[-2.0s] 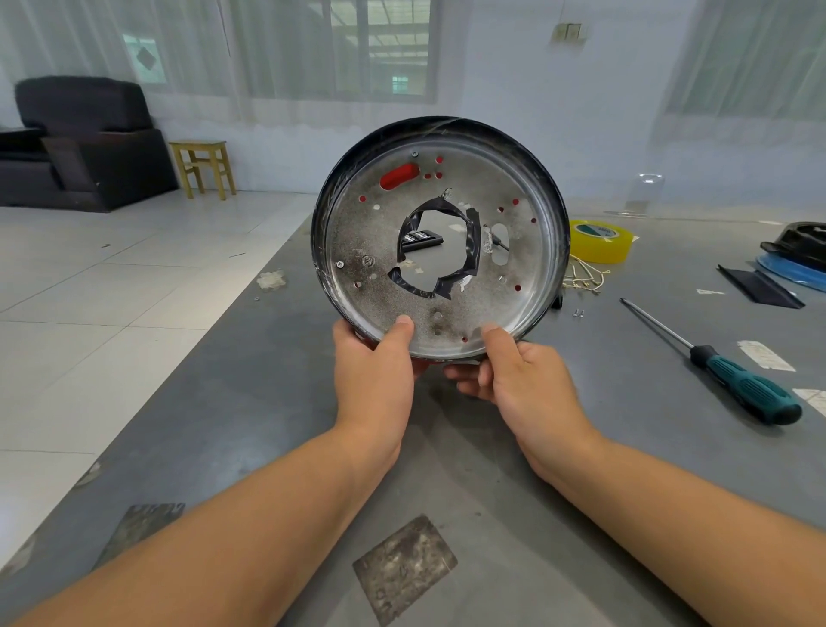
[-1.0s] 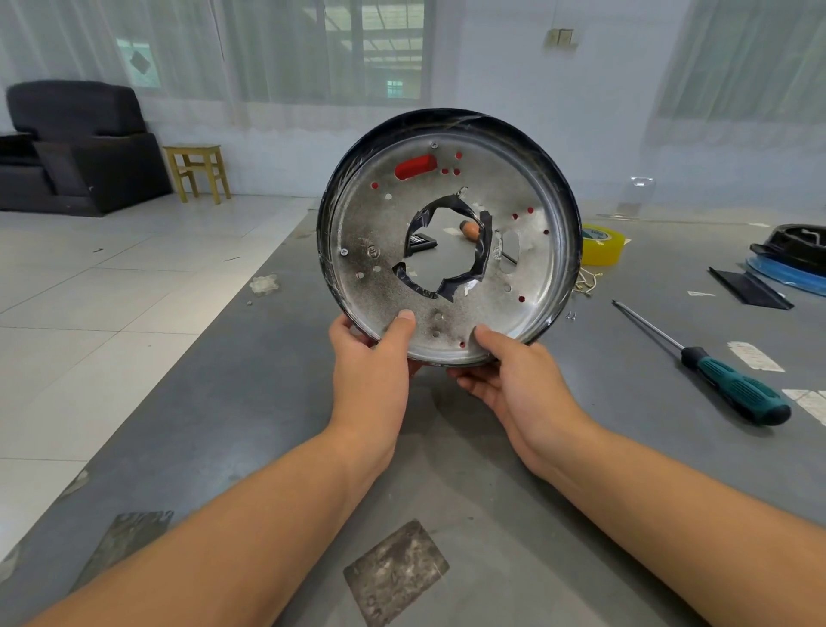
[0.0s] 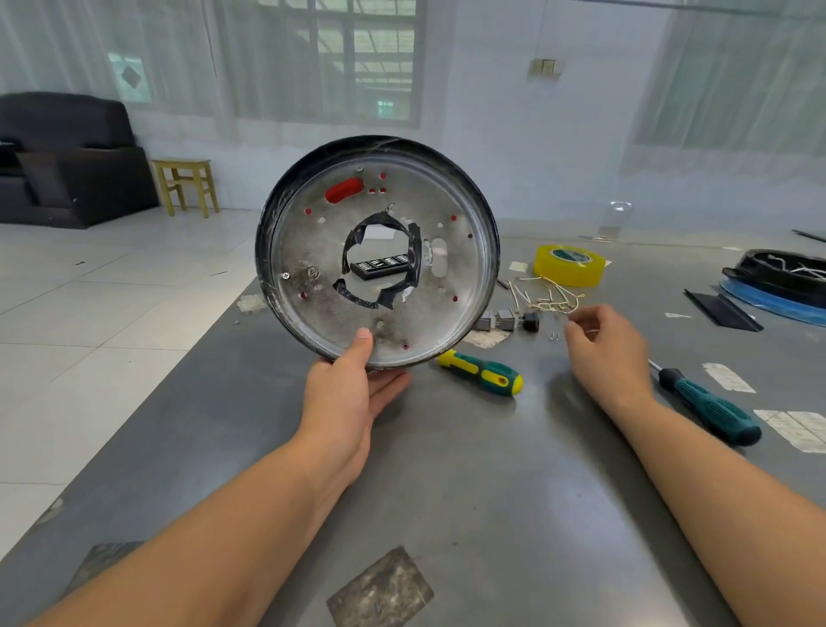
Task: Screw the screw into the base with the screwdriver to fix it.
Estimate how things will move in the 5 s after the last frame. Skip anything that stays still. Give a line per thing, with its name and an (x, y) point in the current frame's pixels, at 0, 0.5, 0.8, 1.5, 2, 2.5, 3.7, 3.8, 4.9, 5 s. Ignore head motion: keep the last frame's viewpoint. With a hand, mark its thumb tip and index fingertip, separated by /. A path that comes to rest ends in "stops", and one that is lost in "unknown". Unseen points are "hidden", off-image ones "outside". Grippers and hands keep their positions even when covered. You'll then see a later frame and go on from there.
round metal base with red and black rim: (377, 253) (371, 243) (366, 240) (406, 261) (423, 267) (430, 267) (439, 260) (436, 263) (377, 255) (365, 252)
small silver screw: (555, 337) (552, 336) (524, 341) (408, 362) (416, 363) (406, 373) (412, 370) (412, 370) (379, 354) (374, 348)
left hand: (368, 330)/(372, 330) (361, 323)/(362, 337) (352, 322)/(349, 343) (370, 318)/(366, 338) (370, 326)/(367, 337) (376, 327)/(373, 332) (384, 325)/(378, 328) (383, 325)/(380, 327) (343, 324)/(343, 336) (338, 324)/(342, 330)
right hand: (569, 325)/(565, 321) (555, 337)/(556, 336) (566, 334)/(561, 336) (421, 363)/(423, 356) (428, 360)/(421, 356) (414, 363)/(411, 366) (417, 359)/(427, 354) (417, 359)/(425, 359) (493, 348)/(499, 334) (486, 359)/(498, 340)

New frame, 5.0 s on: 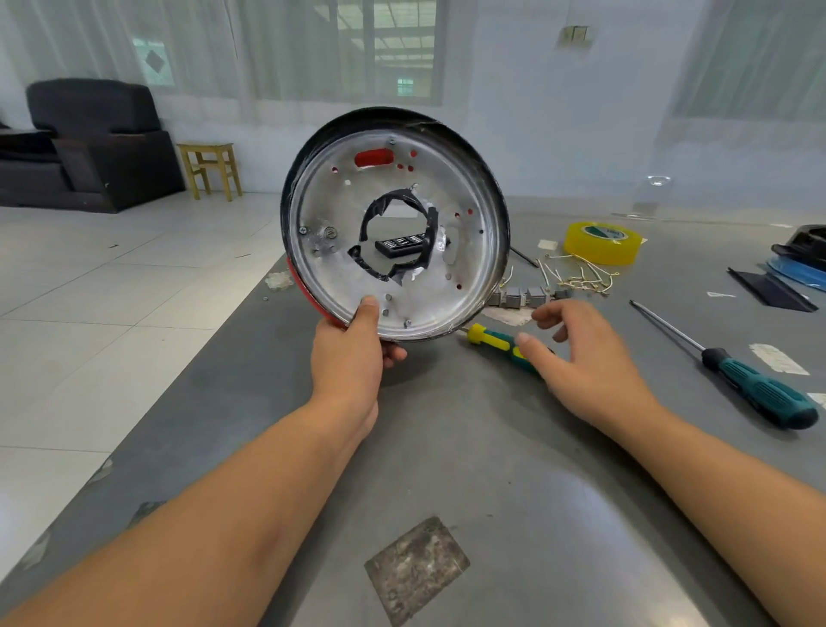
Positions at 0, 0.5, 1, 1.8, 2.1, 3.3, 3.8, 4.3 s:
round metal base with red and black rim: (395, 225) (354, 218) (356, 221) (368, 219) (354, 219) (363, 232) (377, 237) (376, 237)
yellow and green screwdriver: (497, 341) (507, 336) (513, 331) (501, 330) (485, 329) (475, 329) (486, 325) (484, 333)
small silver screw: (407, 321) (378, 310) (373, 314) (382, 317) (373, 314) (373, 322) stops
left hand: (367, 299)/(371, 305) (344, 293)/(347, 291) (340, 295)/(332, 295) (349, 294)/(336, 299) (348, 293)/(325, 301) (342, 305)/(325, 310) (351, 306)/(331, 306) (350, 307)/(330, 306)
right hand: (519, 335)/(531, 316) (527, 330)/(527, 332) (545, 315)/(538, 324) (531, 314)/(525, 322) (509, 329)/(508, 322) (496, 325)/(513, 319) (524, 306)/(522, 313) (512, 318)/(529, 332)

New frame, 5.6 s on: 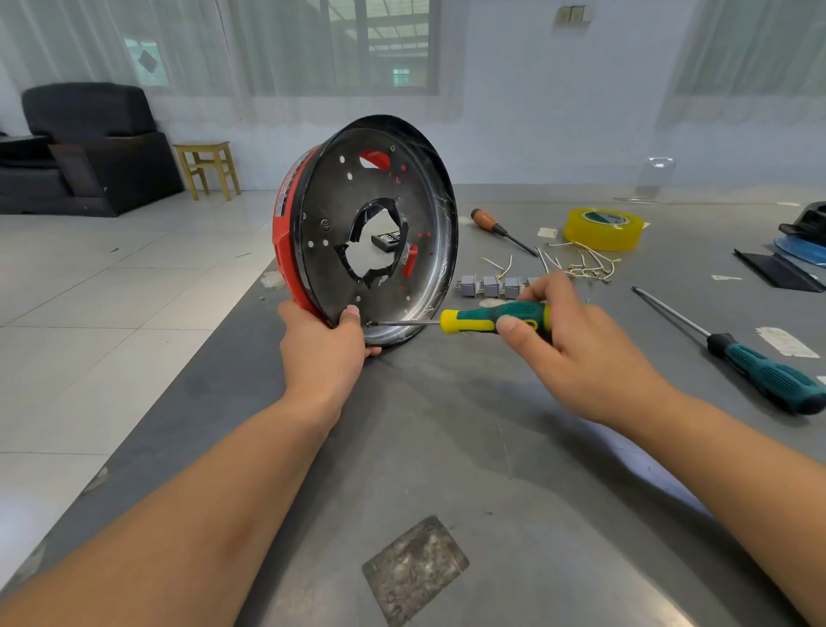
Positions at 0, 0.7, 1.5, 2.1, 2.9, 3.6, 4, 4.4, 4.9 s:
round metal base with red and black rim: (366, 231) (374, 233) (367, 230) (372, 232) (378, 232) (375, 233) (377, 233) (377, 235) (349, 221)
yellow and green screwdriver: (475, 319) (476, 326) (472, 319) (477, 325) (479, 331) (479, 331) (479, 340) (478, 337) (519, 302)
right hand: (501, 316)/(522, 309) (518, 287)/(526, 343) (502, 315)/(524, 307) (507, 333)/(522, 314) (511, 292)/(516, 333) (506, 292)/(517, 325) (488, 344)/(509, 329) (495, 314)/(510, 332) (539, 293)/(552, 295)

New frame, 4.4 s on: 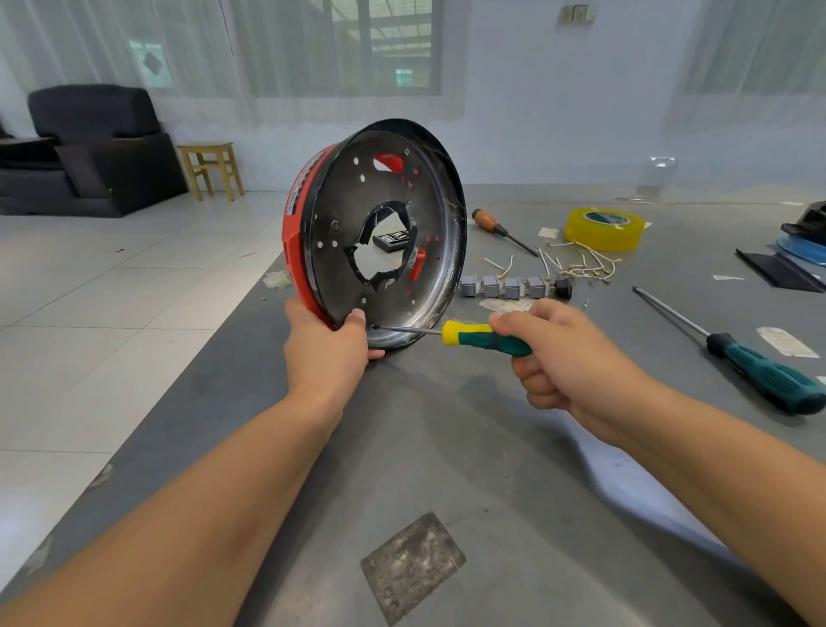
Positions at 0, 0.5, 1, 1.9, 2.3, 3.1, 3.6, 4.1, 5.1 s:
round metal base with red and black rim: (377, 235) (348, 222) (333, 214) (451, 256) (471, 230) (419, 218) (434, 220) (450, 225) (450, 233)
yellow and green screwdriver: (475, 336) (515, 302) (563, 298) (541, 371) (541, 371) (495, 362) (532, 352) hidden hidden
small silver screw: (373, 326) (363, 319) (357, 312) (384, 347) (387, 302) (333, 279) (342, 276) (351, 266) (349, 263)
left hand: (349, 308)/(328, 298) (336, 300)/(314, 304) (329, 293)/(308, 300) (336, 262)/(369, 292) (376, 264)/(397, 283) (415, 307)/(406, 296) (416, 307)/(411, 300) (416, 303)/(411, 295) (456, 329)/(438, 309)
right hand: (492, 314)/(508, 332) (536, 293)/(549, 295) (583, 308)/(578, 303) (542, 274)/(530, 299) (548, 274)/(531, 290) (495, 369)/(479, 341) (550, 328)/(532, 314) (492, 330)/(485, 315) (482, 334)/(470, 324)

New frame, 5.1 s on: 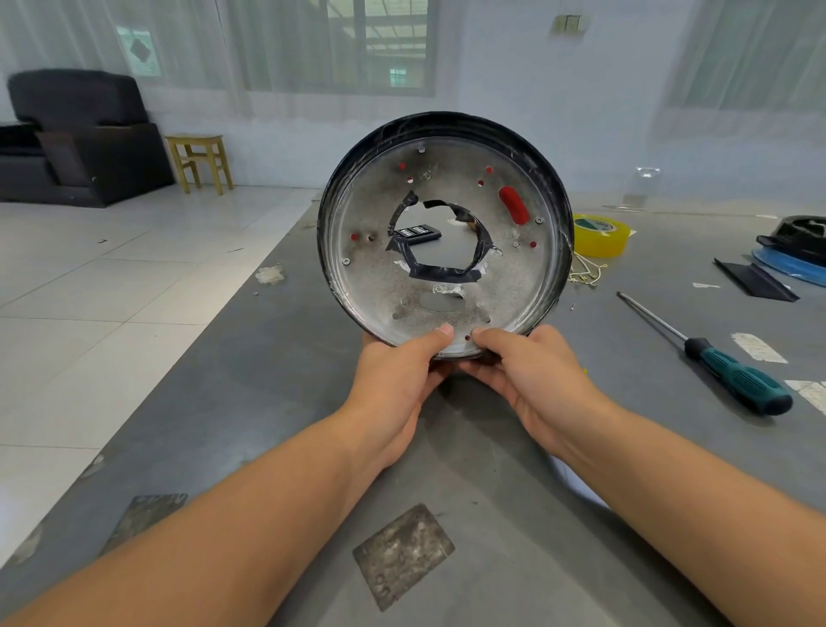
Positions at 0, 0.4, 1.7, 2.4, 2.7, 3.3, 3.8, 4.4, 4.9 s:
round metal base with red and black rim: (445, 235) (407, 230) (408, 234) (424, 235) (428, 235) (443, 236) (452, 234) (456, 232) (439, 234)
small silver screw: (346, 261) (317, 264) (318, 251) (332, 245) (336, 244) (348, 238) (354, 235) (360, 235) (344, 237)
small silver screw: hidden hidden (507, 276) (448, 321) (445, 330) stops
left hand: (449, 328)/(431, 308) (423, 318)/(410, 302) (414, 320)/(375, 300) (422, 324)/(383, 297) (423, 324)/(381, 301) (428, 328)/(386, 297) (429, 329)/(389, 295) (430, 328)/(388, 291) (424, 325)/(383, 295)
right hand: (474, 334)/(462, 324) (534, 256)/(526, 289) (513, 276)/(510, 268) (456, 323)/(446, 317) (448, 332)/(442, 328) (441, 336)/(442, 333) (445, 333)/(454, 328) (445, 333)/(454, 330) (446, 331)/(446, 330)

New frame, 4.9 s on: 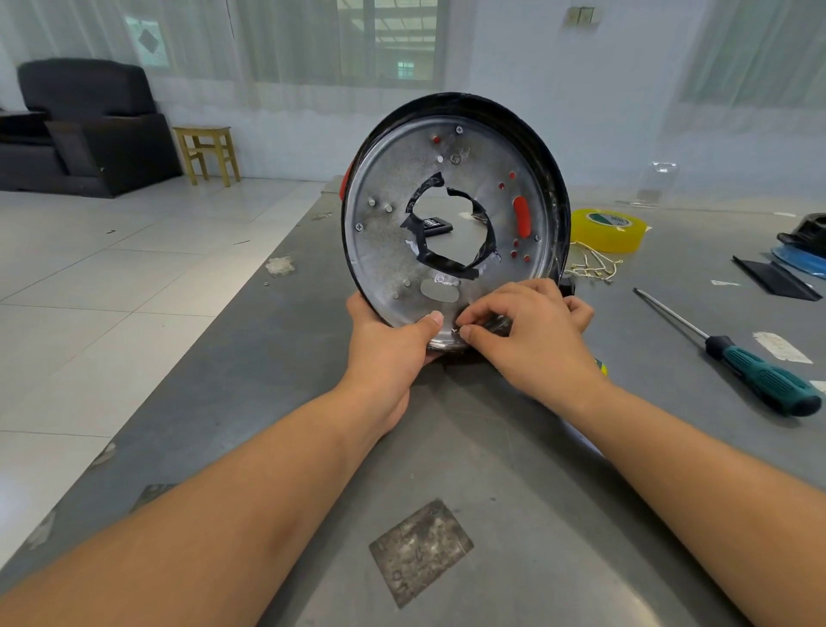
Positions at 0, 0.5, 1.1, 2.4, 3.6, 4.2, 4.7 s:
round metal base with red and black rim: (456, 224) (431, 218) (368, 211) (384, 201) (412, 205) (403, 219) (404, 221)
yellow and green screwdriver: (535, 353) (535, 353) (534, 357) (526, 354) (514, 350) (479, 366) (495, 352)
small silver screw: (359, 226) (337, 231) (281, 235) (293, 219) (332, 206) (331, 212) (331, 215)
small silver screw: (457, 327) (445, 321) (402, 303) (406, 309) (410, 312) stops
left hand: (439, 318)/(397, 287) (426, 309)/(383, 286) (387, 296)/(347, 283) (386, 296)/(344, 274) (391, 296)/(342, 266) (386, 303)/(339, 275) (385, 304)/(341, 276)
right hand: (461, 324)/(461, 322) (534, 284)/(542, 277) (534, 369)/(529, 352) (534, 365)/(518, 355) (522, 369)/(517, 333) (508, 388)/(481, 373) (496, 379)/(503, 337)

